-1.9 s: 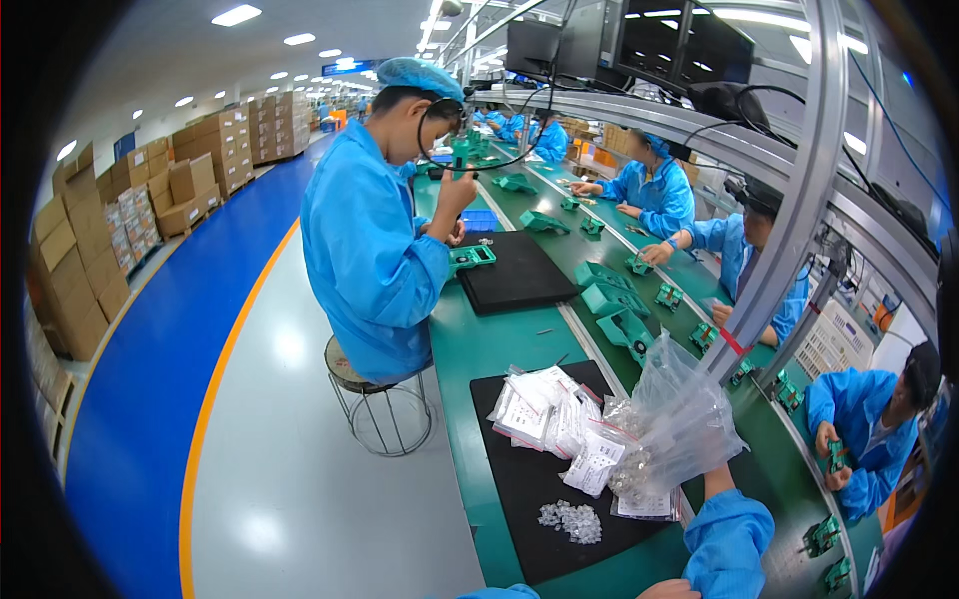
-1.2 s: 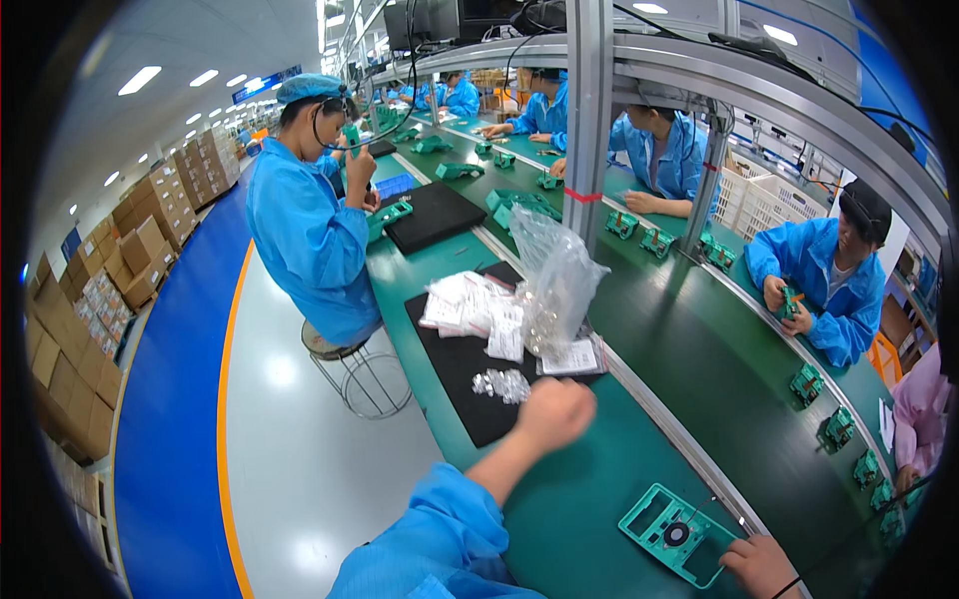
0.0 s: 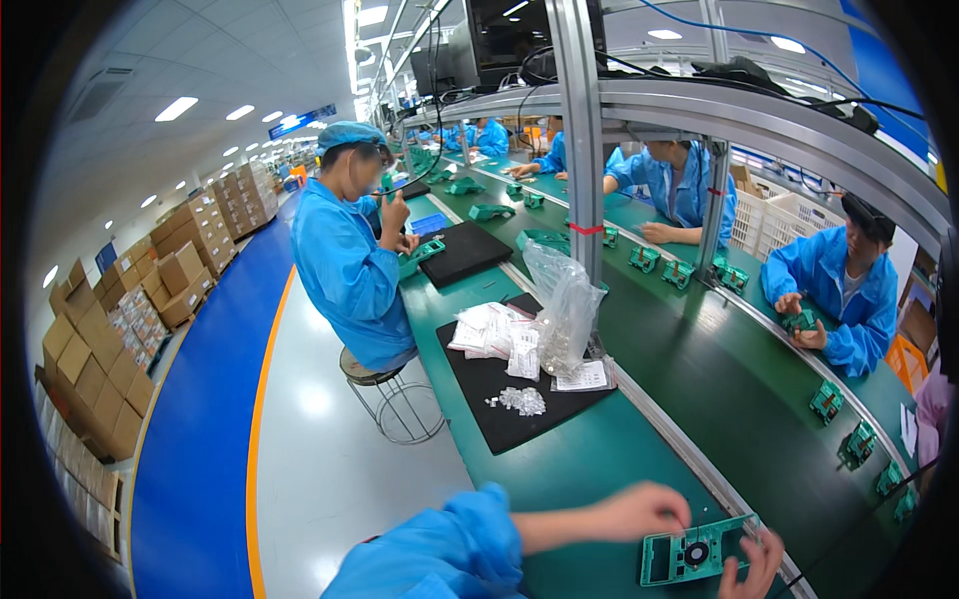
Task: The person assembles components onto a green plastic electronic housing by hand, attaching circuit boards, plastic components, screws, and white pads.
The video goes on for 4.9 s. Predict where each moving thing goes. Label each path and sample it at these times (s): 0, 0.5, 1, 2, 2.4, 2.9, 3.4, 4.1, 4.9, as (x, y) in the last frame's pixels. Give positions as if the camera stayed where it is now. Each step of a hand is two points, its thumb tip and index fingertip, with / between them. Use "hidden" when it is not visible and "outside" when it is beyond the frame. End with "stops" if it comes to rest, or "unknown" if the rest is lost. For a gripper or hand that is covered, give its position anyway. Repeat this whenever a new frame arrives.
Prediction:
green plastic housing with speaker: (697, 551) (718, 543) (704, 539) (699, 554) stops
left hand: (673, 528)/(676, 523) (705, 581)/(721, 558) (699, 578)/(708, 573) outside/(656, 594) outside outside stops
right hand: (732, 560)/(746, 541) (708, 582)/(712, 571) (700, 583)/(707, 574) (725, 563)/(731, 565) stops

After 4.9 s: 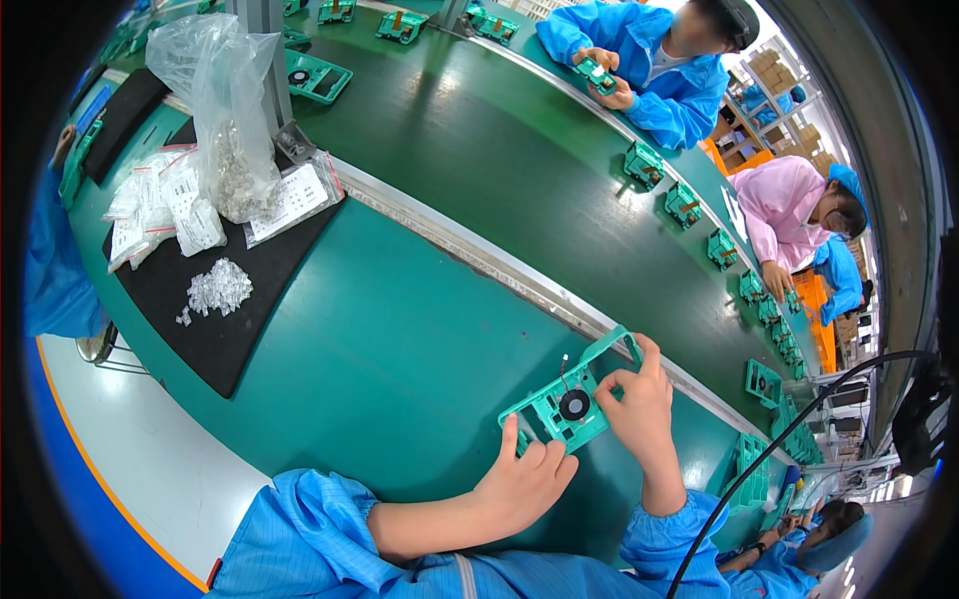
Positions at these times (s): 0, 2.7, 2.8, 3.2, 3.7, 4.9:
left hand: (549, 477)/(549, 474) (212, 303)/(208, 303) (203, 304)/(201, 304) (328, 341)/(328, 331) (563, 493)/(558, 482) (561, 468)/(555, 481)

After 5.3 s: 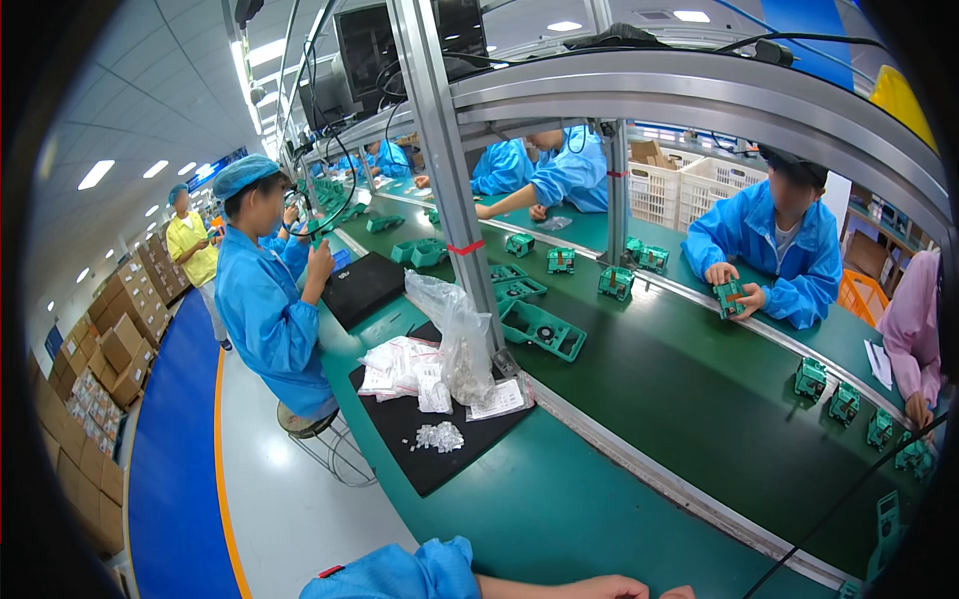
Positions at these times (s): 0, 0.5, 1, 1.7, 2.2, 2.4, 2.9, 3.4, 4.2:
green plastic housing with speaker: (542, 331) (527, 333) (716, 564) outside outside outside outside outside hidden
left hand: (649, 598)/outside (586, 355)/(583, 353) (655, 588)/(660, 583) outside outside outside outside outside (585, 573)/(613, 555)

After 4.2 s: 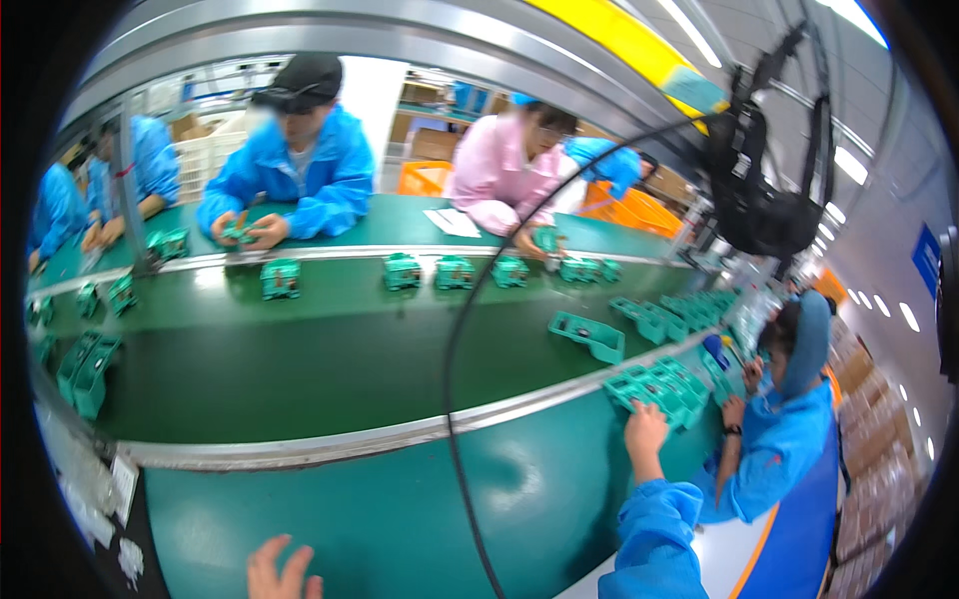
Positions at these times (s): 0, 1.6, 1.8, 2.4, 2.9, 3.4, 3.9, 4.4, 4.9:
green plastic housing with speaker: (93, 377) (93, 377) (93, 377) (93, 377) (108, 367) (123, 358) (342, 497) (390, 509) (361, 541)
right hand: (633, 417)/(633, 405) (330, 573)/(324, 571) outside/(308, 592) (327, 588)/(330, 580) (320, 588)/(319, 578) (313, 582)/(311, 572) (359, 583)/(351, 577) (418, 506)/(418, 500) (423, 542)/(420, 535)

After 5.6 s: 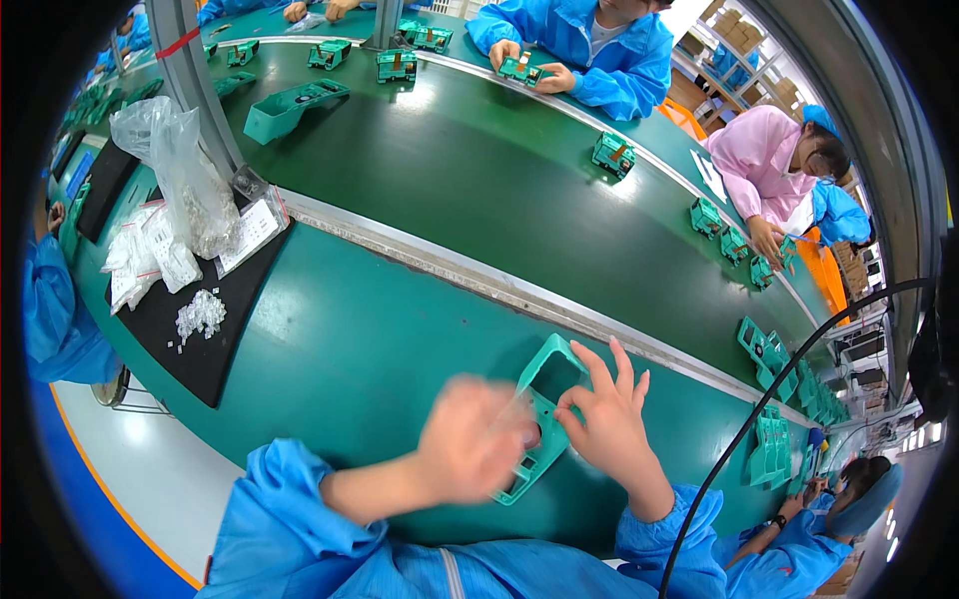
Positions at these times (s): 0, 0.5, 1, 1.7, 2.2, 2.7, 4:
green plastic housing with speaker: (539, 416) (534, 423) (534, 421) (723, 433) hidden hidden hidden
green plastic housing with speaker: (292, 109) (292, 109) (292, 109) (292, 109) (292, 109) (338, 123) (518, 423)
left hand: (514, 441)/(523, 433) (521, 538)/(553, 511) (517, 531)/(549, 507) (470, 459)/(492, 460) (405, 254)/(409, 218) (352, 162)/(342, 163) (225, 290)/(219, 280)
right hand: (564, 415)/(572, 415) (561, 412)/(568, 411) (576, 400)/(574, 388) (703, 466)/(712, 462) (586, 447)/(592, 433) (520, 468)/(520, 454) (584, 417)/(601, 385)

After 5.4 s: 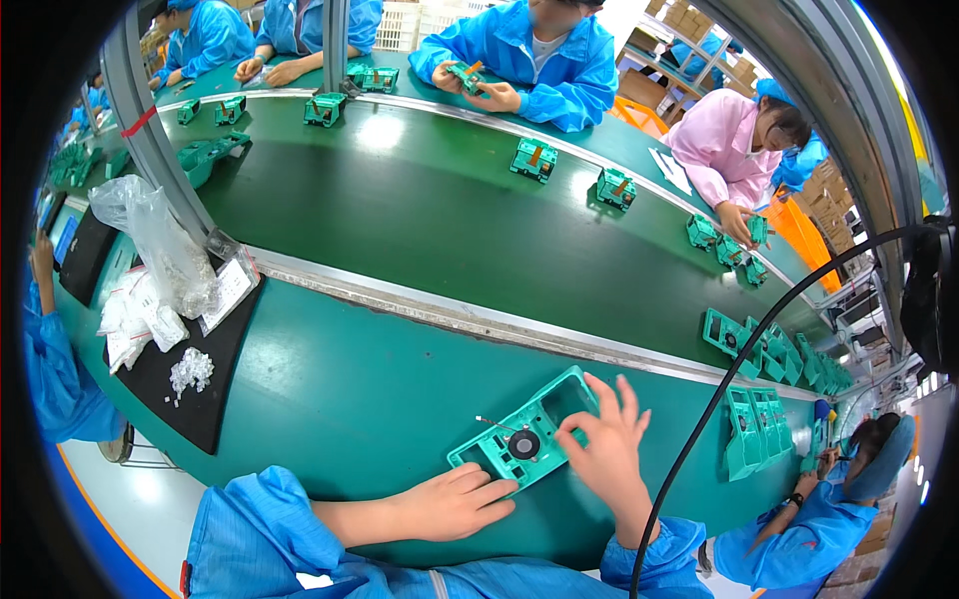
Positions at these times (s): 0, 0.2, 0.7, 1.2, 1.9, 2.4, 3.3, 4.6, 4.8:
green plastic housing with speaker: (526, 437) (527, 438) (524, 437) (521, 438) (731, 419) hidden hidden hidden hidden
left hand: (488, 511)/(513, 504) (495, 515)/(524, 505) (498, 519)/(529, 506) (490, 513)/(516, 505) (326, 383)/(322, 371) (218, 407)/(201, 394) (218, 372)/(210, 369) (431, 450)/(445, 440) (448, 457)/(458, 434)
right hand: (566, 438)/(571, 439) (562, 439)/(567, 441) (566, 436)/(574, 437) (577, 456)/(581, 437) (704, 446)/(714, 441) (603, 422)/(613, 401) (445, 506)/(433, 495) (450, 456)/(454, 453) (460, 439)/(460, 435)

